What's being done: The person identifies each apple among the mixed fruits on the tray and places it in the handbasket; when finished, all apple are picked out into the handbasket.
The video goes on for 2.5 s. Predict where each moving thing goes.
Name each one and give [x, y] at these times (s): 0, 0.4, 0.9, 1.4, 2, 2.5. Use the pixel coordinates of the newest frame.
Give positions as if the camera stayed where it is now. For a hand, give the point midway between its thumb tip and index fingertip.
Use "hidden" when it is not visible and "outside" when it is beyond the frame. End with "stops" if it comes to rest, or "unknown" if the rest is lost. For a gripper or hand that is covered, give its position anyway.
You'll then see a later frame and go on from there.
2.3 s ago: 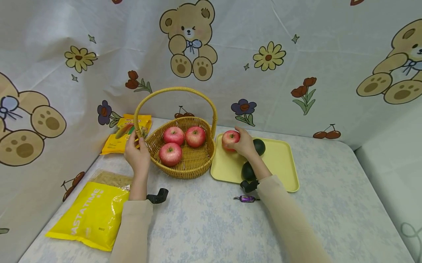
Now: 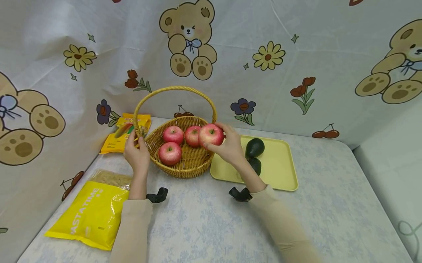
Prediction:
red apple: [211, 137] [198, 142] [193, 148] [192, 151] stops
right hand: [212, 133] [199, 139] [194, 146] [194, 148] [192, 151] [193, 153]

